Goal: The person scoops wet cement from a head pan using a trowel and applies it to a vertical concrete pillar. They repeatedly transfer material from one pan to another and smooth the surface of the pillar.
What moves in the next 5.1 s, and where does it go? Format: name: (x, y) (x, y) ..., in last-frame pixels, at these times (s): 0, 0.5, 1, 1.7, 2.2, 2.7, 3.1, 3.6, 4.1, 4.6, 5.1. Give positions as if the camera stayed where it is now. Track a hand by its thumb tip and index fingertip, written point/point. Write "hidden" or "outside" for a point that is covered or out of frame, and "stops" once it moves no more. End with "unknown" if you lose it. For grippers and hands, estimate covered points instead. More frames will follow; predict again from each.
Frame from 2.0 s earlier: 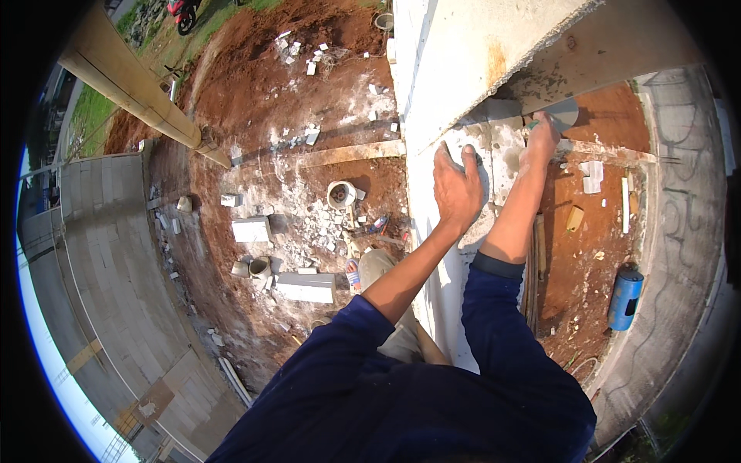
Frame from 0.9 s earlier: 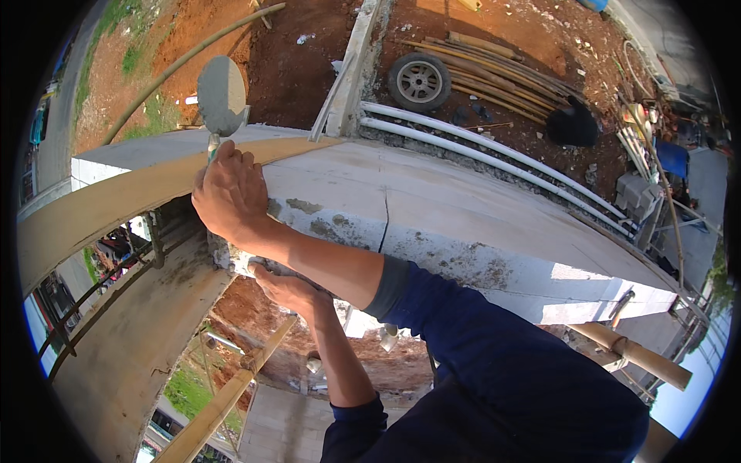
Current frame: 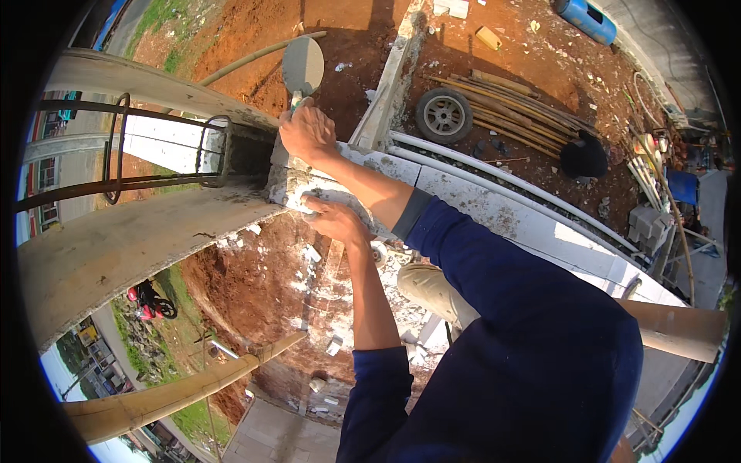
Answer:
trowel with green handle: (301, 75) (371, 166) (652, 265) (647, 251) (649, 245) (646, 244) (634, 231) (634, 225) (628, 240) (630, 236) (599, 202)
left hand: (307, 192)/(310, 205) (309, 155)/(305, 177) (297, 149)/(304, 168) (293, 146)/(278, 160) (282, 150)/(292, 164) (295, 148)/(286, 165) (298, 174)/(297, 191) (573, 311)/(560, 315) (579, 264)/(555, 257) (582, 272)/(559, 261) (565, 249)/(539, 234)
right hand: (289, 114)/(306, 109) (353, 326)/(372, 255) (620, 290)/(629, 291) (612, 284)/(624, 285) (612, 283)/(620, 284) (611, 284)/(618, 287) (597, 277)/(609, 274) (591, 273)/(604, 269) (597, 277)/(603, 266) (597, 273)/(601, 265) (566, 244)/(577, 231)

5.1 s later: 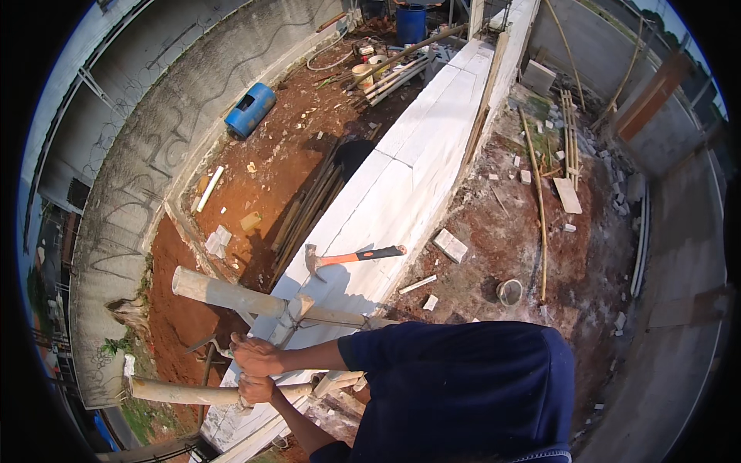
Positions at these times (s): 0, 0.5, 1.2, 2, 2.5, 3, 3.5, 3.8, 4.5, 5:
trowel with green handle: (208, 345) (202, 342) (210, 338) (219, 340) (221, 342) (225, 339) (231, 336) (228, 321) stops
left hand: (240, 367)/(244, 371) (240, 366)/(241, 371) (245, 364)/(249, 368) (249, 360)/(253, 363) (252, 359)/(256, 363) (252, 358)/(259, 361) (258, 345)/(259, 350) (255, 339)/(254, 343) (396, 420)/(398, 416) (458, 383)/(463, 385)
right hand: (243, 361)/(240, 348) (237, 356)/(232, 342) (246, 357)/(242, 344) (255, 351)/(254, 343) (257, 352)/(258, 343) (259, 347)/(260, 341) (256, 335)/(261, 320) (251, 321)/(255, 306) (242, 315)/(242, 295) (248, 325)/(249, 306)

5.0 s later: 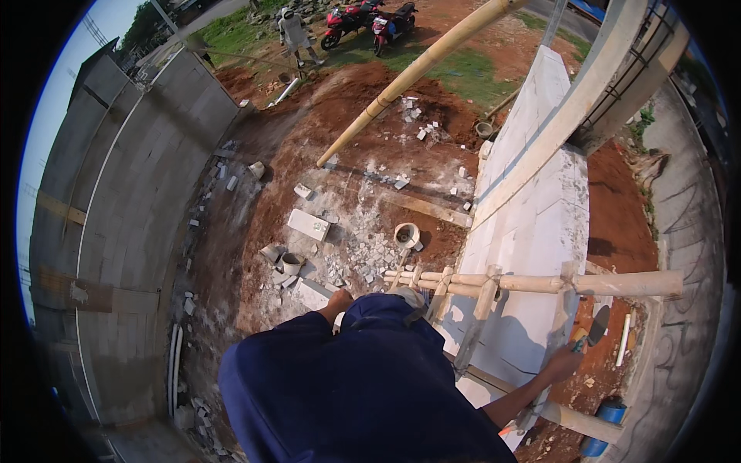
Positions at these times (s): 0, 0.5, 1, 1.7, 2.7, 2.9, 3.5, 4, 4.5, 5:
trowel with green handle: (595, 330) (599, 330) (596, 331) (593, 338) (608, 336) (616, 339) (613, 311) (610, 315) (607, 334) (614, 332)
left hand: (354, 303)/(348, 299) (352, 293)/(352, 293) (362, 287)/(362, 293) (377, 272)/(374, 272) (384, 253)/(382, 254) (380, 263)/(379, 265) (387, 261)/(388, 262) (385, 248)/(384, 251) (379, 269)/(374, 264) (368, 226)/(367, 234)
right hand: (573, 340)/(573, 353) (577, 340)/(575, 354) (575, 343)/(572, 357) (573, 354)/(567, 365) (582, 339)/(579, 354) (589, 338)/(586, 356) (584, 332)/(582, 351) (586, 327)/(580, 349) (585, 343)/(586, 352) (591, 356)/(592, 362)

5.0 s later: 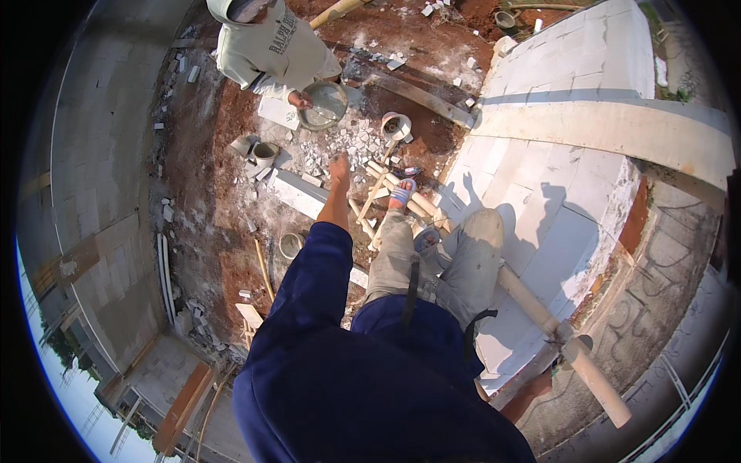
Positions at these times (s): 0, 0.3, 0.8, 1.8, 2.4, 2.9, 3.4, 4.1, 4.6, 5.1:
trowel with green handle: (574, 352) (572, 356) (568, 352) (565, 342) (567, 350) (564, 351) (570, 349) (543, 400) (550, 386) (543, 383)
cement bucket with wire handle: (322, 105) (322, 105) (400, 164) (645, 245) (645, 234) stops
cement bucket with wire handle: outside outside outside outside outside (423, 130) (474, 176) (621, 280) (654, 391) (652, 422)
left hand: (345, 149)/(344, 154) (348, 108)/(336, 111) (390, 129)/(392, 149) (683, 259)/(669, 260) (473, 127)/(454, 125) (410, 110)/(405, 112) (486, 136)/(484, 155) unknown
right hand: (547, 364)/(547, 364) (534, 372)/(542, 370) (538, 362)/(528, 367) (534, 354)/(523, 360) (534, 359)/(524, 364) (530, 362)/(523, 363) (536, 356)/(523, 363) (526, 386)/(515, 388) (529, 379)/(516, 381) (521, 375)/(509, 379)

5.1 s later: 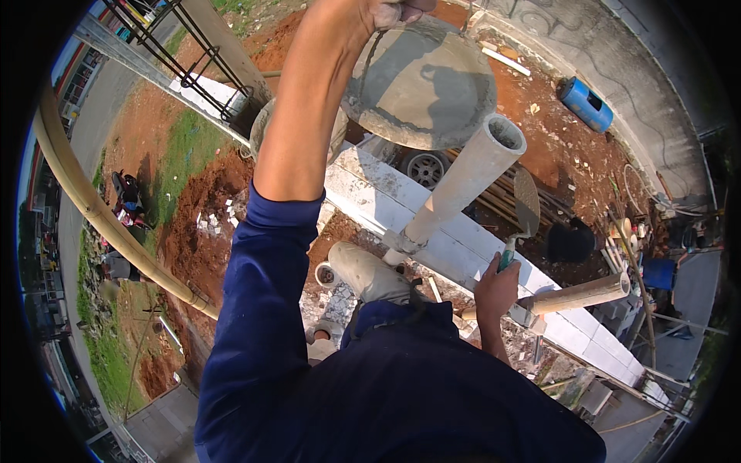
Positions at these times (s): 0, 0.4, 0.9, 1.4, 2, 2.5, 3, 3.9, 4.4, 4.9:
trowel with green handle: (524, 212) (531, 220) (534, 232) (533, 223) (534, 201) (540, 227) outside (313, 124) (231, 75) (314, 118)
cement bucket with wire handle: (419, 83) (423, 154) (406, 157) (384, 153) (392, 152) (400, 164) (395, 167) stops
left hand: outside (447, 87)/(453, 104) (419, 97)/(422, 113) (442, 156)/(432, 173) (435, 150)/(431, 159) (446, 195)/(437, 198) (320, 157)/(299, 169) (321, 162)/(296, 167) (319, 165)/(296, 165) (261, 156)/(269, 151)
right hand: (496, 255)/(503, 266) (501, 257)/(507, 272) (503, 258)/(509, 275) (506, 254)/(517, 267) (511, 244)/(526, 253) (514, 253)/(529, 262) (492, 4)/outside (327, 118)/(337, 118) (264, 85)/(273, 80) (340, 114)/(336, 110)

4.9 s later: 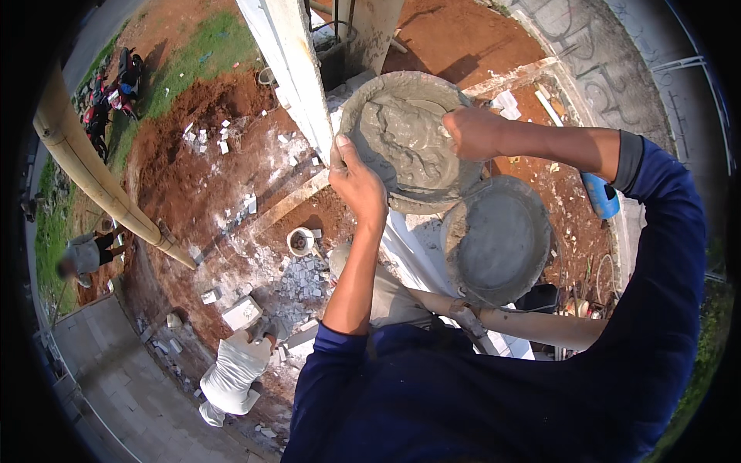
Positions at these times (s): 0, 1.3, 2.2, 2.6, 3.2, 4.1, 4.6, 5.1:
trowel with green handle: (426, 123) (370, 2) (427, 153) (439, 155) (413, 59) (424, 116) (429, 150) (444, 111)
left hand: (342, 137)/(348, 131) (341, 137)/(349, 134) (340, 139)/(360, 144) (340, 140)/(352, 138) (343, 141)/(350, 137) (346, 136)/(356, 132) (343, 139)/(354, 134) (344, 140)/(352, 136)
right hand: (462, 140)/(458, 130) (409, 46)/(419, 46) (449, 175)/(443, 157) (461, 173)/(465, 176) (457, 75)/(460, 86) (458, 133)/(459, 128) (454, 167)/(459, 167) (482, 137)/(488, 138)

